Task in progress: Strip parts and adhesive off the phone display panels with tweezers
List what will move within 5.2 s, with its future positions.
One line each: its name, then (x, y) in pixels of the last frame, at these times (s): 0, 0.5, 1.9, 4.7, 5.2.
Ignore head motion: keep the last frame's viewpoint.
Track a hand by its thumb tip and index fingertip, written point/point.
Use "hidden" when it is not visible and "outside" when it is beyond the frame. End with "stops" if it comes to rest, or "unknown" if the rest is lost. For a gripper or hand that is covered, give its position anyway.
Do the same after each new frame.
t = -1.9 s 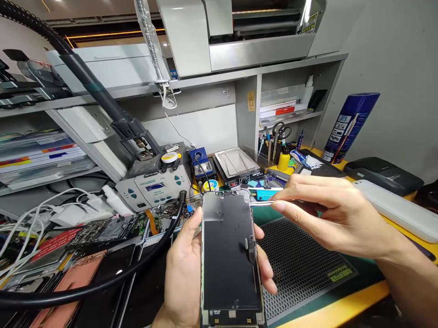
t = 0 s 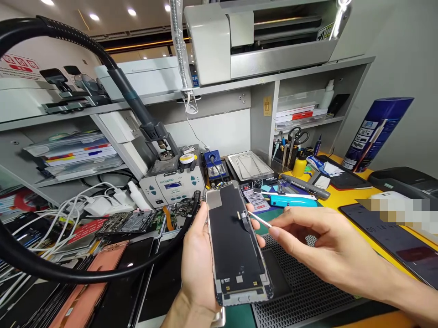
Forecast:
metal tweezers: (282, 235) (294, 255) (277, 266) hidden hidden
right hand: (271, 230)/(268, 243) (266, 230)/(276, 250) (252, 240)/(268, 246) unknown

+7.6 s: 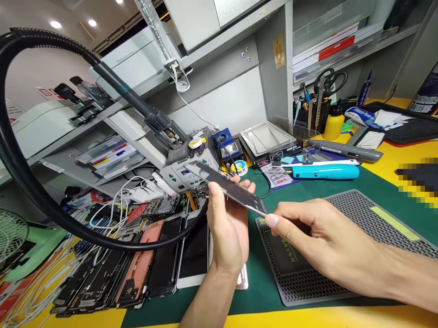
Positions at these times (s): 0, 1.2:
metal tweezers: (282, 222) (288, 202)
left hand: (208, 183)/(233, 178) (229, 185)/(233, 176)
right hand: (266, 215)/(300, 240) (278, 197)/(302, 225)

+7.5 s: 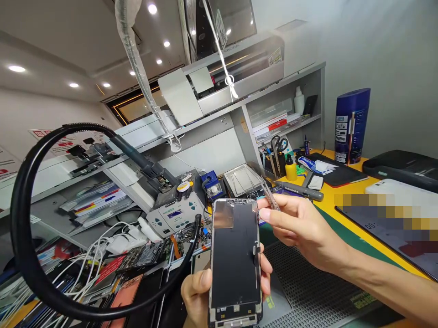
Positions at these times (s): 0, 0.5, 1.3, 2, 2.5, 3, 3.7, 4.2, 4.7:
black phone display panel: (235, 260) (241, 259) (241, 268) (240, 267) (231, 263) (231, 263) (232, 265) (231, 265) (228, 266)
metal tweezers: (269, 195) (274, 187) (281, 206) (279, 202) (275, 211) (267, 210) stops
left hand: (209, 273)/(260, 246) (215, 267)/(266, 251) (217, 292)/(248, 248) (214, 280)/(251, 251) (209, 230)/(261, 245) (210, 231)/(258, 246) (214, 231)/(265, 264) (213, 232)/(260, 246) (215, 231)/(257, 257)
right hand: (257, 209)/(256, 214) (262, 203)/(285, 220) (272, 237)/(274, 246) (266, 226)/(268, 234) (266, 212)/(252, 206) (267, 215)/(255, 211) (272, 215)/(263, 215) (268, 215)/(259, 216) (272, 216)/(262, 217)

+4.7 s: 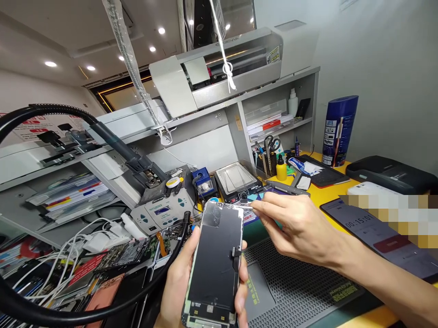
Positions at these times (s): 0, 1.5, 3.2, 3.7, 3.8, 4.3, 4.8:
right hand: (262, 215)/(252, 215) (256, 215)/(246, 208) (261, 216)/(256, 219) (258, 214)/(251, 211) (257, 214)/(251, 212) (260, 214)/(255, 217) (259, 213)/(250, 213)

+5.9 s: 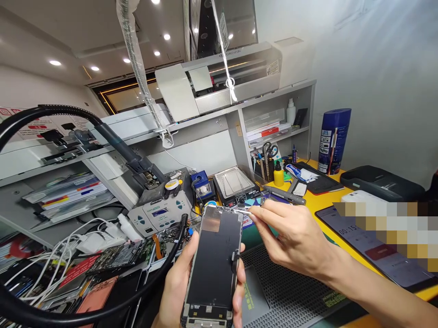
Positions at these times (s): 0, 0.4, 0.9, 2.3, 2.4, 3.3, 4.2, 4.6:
black phone display panel: (214, 266) (214, 267) (215, 267) (222, 264) (226, 266) (234, 268) (235, 272) (234, 272)
metal tweezers: (259, 216) (258, 216) (260, 217) (259, 216) (256, 220) (256, 225) stops
left hand: (202, 232)/(247, 255) (201, 232)/(246, 251) (202, 234)/(247, 265) (202, 235)/(249, 253) (204, 238)/(252, 264) (215, 241)/(262, 294) (215, 246)/(262, 297) (213, 245)/(260, 295)
right hand: (258, 219)/(251, 222) (256, 219)/(251, 221) (256, 219)/(251, 223) (256, 221)/(245, 208) (255, 223)/(243, 210) (255, 225)/(240, 216) stops

